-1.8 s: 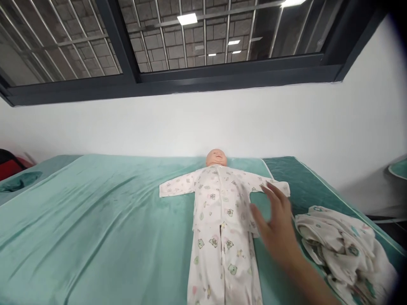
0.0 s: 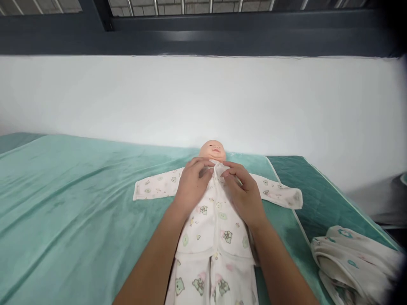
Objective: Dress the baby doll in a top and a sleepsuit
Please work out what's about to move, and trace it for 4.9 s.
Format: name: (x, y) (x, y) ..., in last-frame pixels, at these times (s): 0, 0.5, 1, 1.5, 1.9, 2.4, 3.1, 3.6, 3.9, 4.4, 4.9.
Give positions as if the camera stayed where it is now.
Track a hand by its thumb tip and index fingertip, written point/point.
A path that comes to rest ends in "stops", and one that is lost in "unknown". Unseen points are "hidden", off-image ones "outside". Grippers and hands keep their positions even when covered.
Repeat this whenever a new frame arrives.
white printed baby top: (214, 212) (213, 212) (214, 211) (214, 210) (214, 211) (214, 212) (216, 214) (202, 206) (251, 201) (249, 198) (254, 220)
left hand: (210, 171)/(219, 169) (214, 182)/(220, 176) (217, 184)/(219, 181) (215, 189)/(222, 188) (219, 211)/(220, 204) (221, 211)/(221, 205) (218, 208)/(229, 201) (197, 182)/(197, 184) (185, 171)/(182, 171) (168, 174)/(169, 177) (183, 177)/(192, 168)
right hand: (227, 176)/(223, 180) (229, 192)/(221, 186) (225, 194)/(216, 185) (235, 192)/(229, 199) (231, 199)/(223, 205) (229, 202)/(218, 204) (231, 196)/(230, 207) (247, 193)/(251, 203) (260, 183)/(261, 182) (253, 184)/(251, 182) (241, 181)/(232, 172)

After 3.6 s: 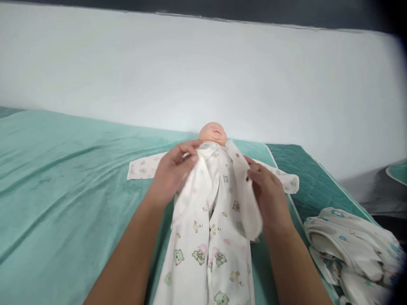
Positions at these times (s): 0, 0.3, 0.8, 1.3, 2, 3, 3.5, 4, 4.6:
baby doll: (210, 212) (210, 212) (210, 212) (210, 212) (202, 210) (221, 212) (213, 212) (211, 211) (214, 207)
white printed baby top: (198, 186) (248, 183) (245, 181) (248, 202) (169, 196) (178, 189) (174, 198) (248, 199) (251, 191)
left hand: (196, 157)/(195, 160) (182, 149)/(179, 150) (163, 153)/(164, 157) (180, 157)/(189, 149) (167, 160)/(177, 151) (156, 163)/(167, 155) (173, 163)/(176, 149) (163, 164)/(168, 151) (245, 165)/(247, 165)
right hand: (248, 170)/(251, 181) (260, 164)/(260, 164) (251, 166)/(249, 165) (240, 162)/(231, 154) (211, 149)/(207, 142) (197, 152)/(197, 150) (180, 160)/(177, 153) (241, 158)/(240, 150) (258, 160)/(251, 162)

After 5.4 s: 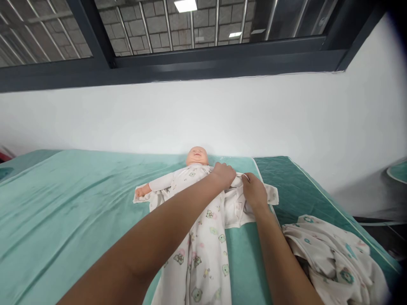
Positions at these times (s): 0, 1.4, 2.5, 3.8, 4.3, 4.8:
baby doll: (197, 220) (171, 224) stops
white printed baby top: (237, 202) (242, 210) stops
white printed baby pants: (200, 246) (191, 238) (191, 257) (194, 266) (195, 272) (196, 266)
left hand: (228, 183)/(230, 177) (187, 185)/(187, 169) (179, 186)/(180, 190) (176, 197)/(170, 214) (171, 213)/(172, 216) (185, 228)/(183, 206)
right hand: (245, 175)/(240, 178) (198, 186)/(201, 170) (192, 199)/(196, 191) (193, 204)/(212, 212) (197, 224)/(209, 211) (194, 216)/(204, 203)

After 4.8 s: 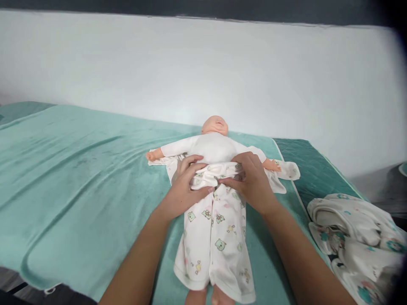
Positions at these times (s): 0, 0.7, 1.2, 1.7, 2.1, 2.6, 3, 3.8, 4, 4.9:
white printed baby pants: (214, 225) (215, 211) (215, 215) (216, 219) (215, 219) (214, 220) (215, 221) (215, 220) (215, 220) (215, 223)
left hand: (212, 188)/(209, 167) (212, 169)/(210, 156) (212, 171)/(210, 168) (212, 173)/(208, 175) (209, 172)/(201, 171) (192, 190)/(200, 171) (196, 187)/(199, 176) (194, 186)/(200, 177) (190, 187)/(199, 177) (189, 183)/(189, 182)
right hand: (220, 179)/(231, 167) (222, 168)/(224, 158) (222, 171)/(224, 167) (223, 171)/(229, 174) (223, 173)/(236, 176) (228, 187)/(236, 174) (228, 187)/(239, 180) (234, 176)/(239, 180) (231, 179)/(241, 179) (233, 198)/(244, 196)

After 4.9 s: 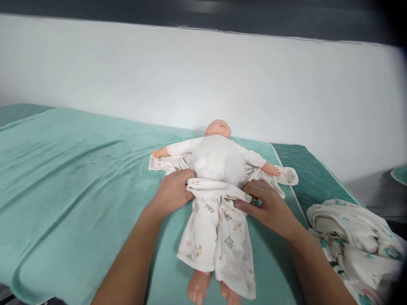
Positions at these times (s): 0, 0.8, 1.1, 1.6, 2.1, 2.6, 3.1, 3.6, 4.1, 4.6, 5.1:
white printed baby pants: (218, 230) (215, 218) (215, 218) (215, 219) (215, 218) (214, 229) (213, 242) (215, 267) hidden hidden (138, 292)
left hand: (190, 188)/(191, 187) (193, 183)/(196, 185) (193, 185)/(196, 186) (193, 186)/(194, 185) (194, 186)/(196, 187) (184, 228)/(190, 223) (183, 228)/(190, 226) outside/(199, 287) unknown
right hand: (236, 204)/(246, 202) (231, 195)/(243, 202) (229, 200)/(240, 200) (229, 201)/(239, 203) (227, 201)/(235, 197) (234, 208)/(237, 206) outside/(234, 234) (226, 299)/(238, 268) unknown

